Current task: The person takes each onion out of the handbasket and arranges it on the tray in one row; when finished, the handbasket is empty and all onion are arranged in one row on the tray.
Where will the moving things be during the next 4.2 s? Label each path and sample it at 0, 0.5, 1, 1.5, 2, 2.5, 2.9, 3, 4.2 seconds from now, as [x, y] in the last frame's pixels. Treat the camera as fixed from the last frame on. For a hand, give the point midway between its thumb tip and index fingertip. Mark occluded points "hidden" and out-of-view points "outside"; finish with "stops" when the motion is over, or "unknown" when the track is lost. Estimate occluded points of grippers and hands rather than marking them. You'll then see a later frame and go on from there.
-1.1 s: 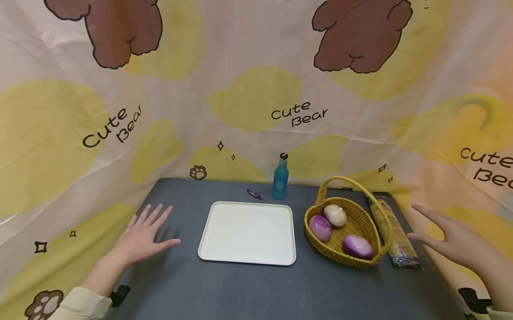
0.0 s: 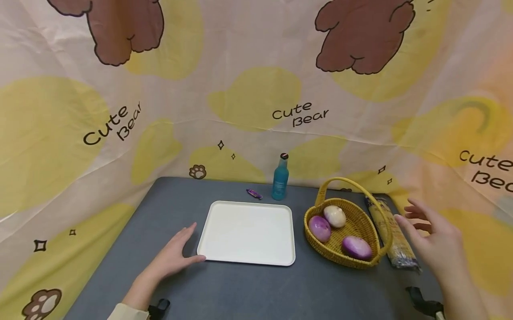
light purple onion: [357, 248] [357, 248] [357, 248] [353, 244] [351, 241] [348, 235] [345, 232] [342, 230] [313, 214]
right hand: [399, 210] [369, 219] [343, 222] [337, 226] [344, 236] [342, 235] [339, 229] [336, 226] [307, 213]

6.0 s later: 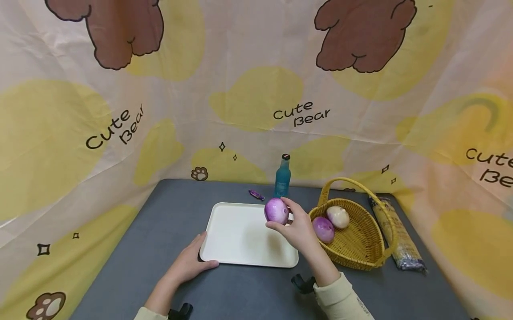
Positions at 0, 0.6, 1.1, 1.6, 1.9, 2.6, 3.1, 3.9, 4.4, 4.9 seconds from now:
light purple onion: [277, 212] [269, 211] [259, 213] [250, 215] [243, 216] [230, 219] [223, 221] stops
right hand: [271, 211] [263, 211] [253, 212] [243, 214] [236, 216] [223, 218] [218, 220] [214, 220] [216, 218] [219, 217]

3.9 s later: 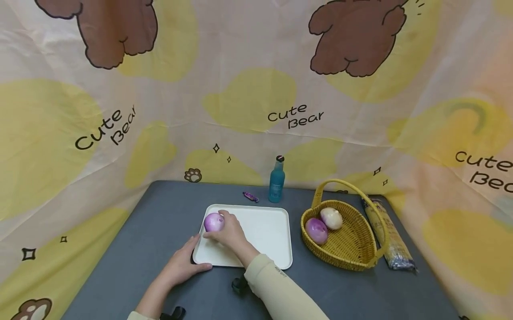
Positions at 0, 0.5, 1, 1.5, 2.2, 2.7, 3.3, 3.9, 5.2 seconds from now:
right hand: [208, 223] [210, 220] [213, 219] [223, 219] [236, 220] [252, 218] [271, 215] [291, 213] [320, 220]

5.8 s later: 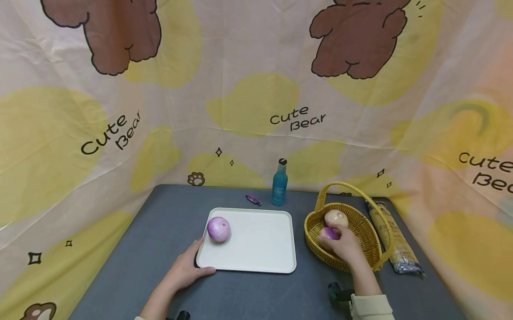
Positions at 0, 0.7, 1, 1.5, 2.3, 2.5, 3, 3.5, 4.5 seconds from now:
dark purple onion: [329, 236] [330, 232] [327, 228] [315, 223] [294, 225] [286, 225] [274, 227] [266, 226] [250, 227]
right hand: [323, 231] [323, 226] [321, 222] [310, 220] [287, 222] [279, 224] [266, 225] [258, 224] [242, 227]

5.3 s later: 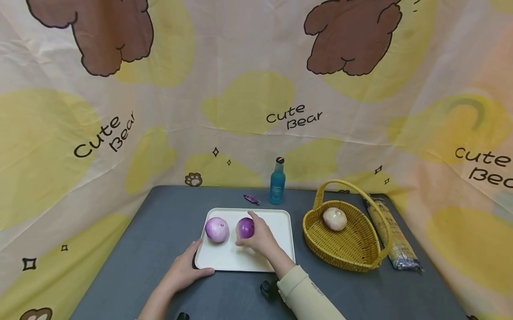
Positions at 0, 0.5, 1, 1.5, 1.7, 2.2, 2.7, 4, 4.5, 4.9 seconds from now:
right hand: [239, 226] [245, 217] [255, 213] [267, 211] [268, 212] [280, 210] [295, 209] [327, 207] [329, 212] [328, 213]

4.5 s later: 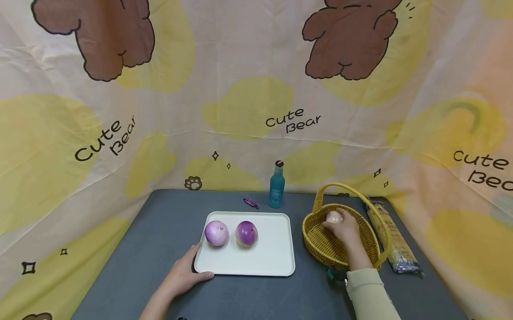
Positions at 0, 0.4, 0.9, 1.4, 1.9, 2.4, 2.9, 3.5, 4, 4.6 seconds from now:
whitish onion: [334, 220] [334, 219] [334, 218] [329, 216] [318, 217] [307, 218] [295, 220] [282, 226] [276, 229] [275, 231]
right hand: [329, 215] [327, 216] [328, 214] [322, 212] [311, 213] [299, 215] [286, 218] [273, 225] [268, 226] [266, 229]

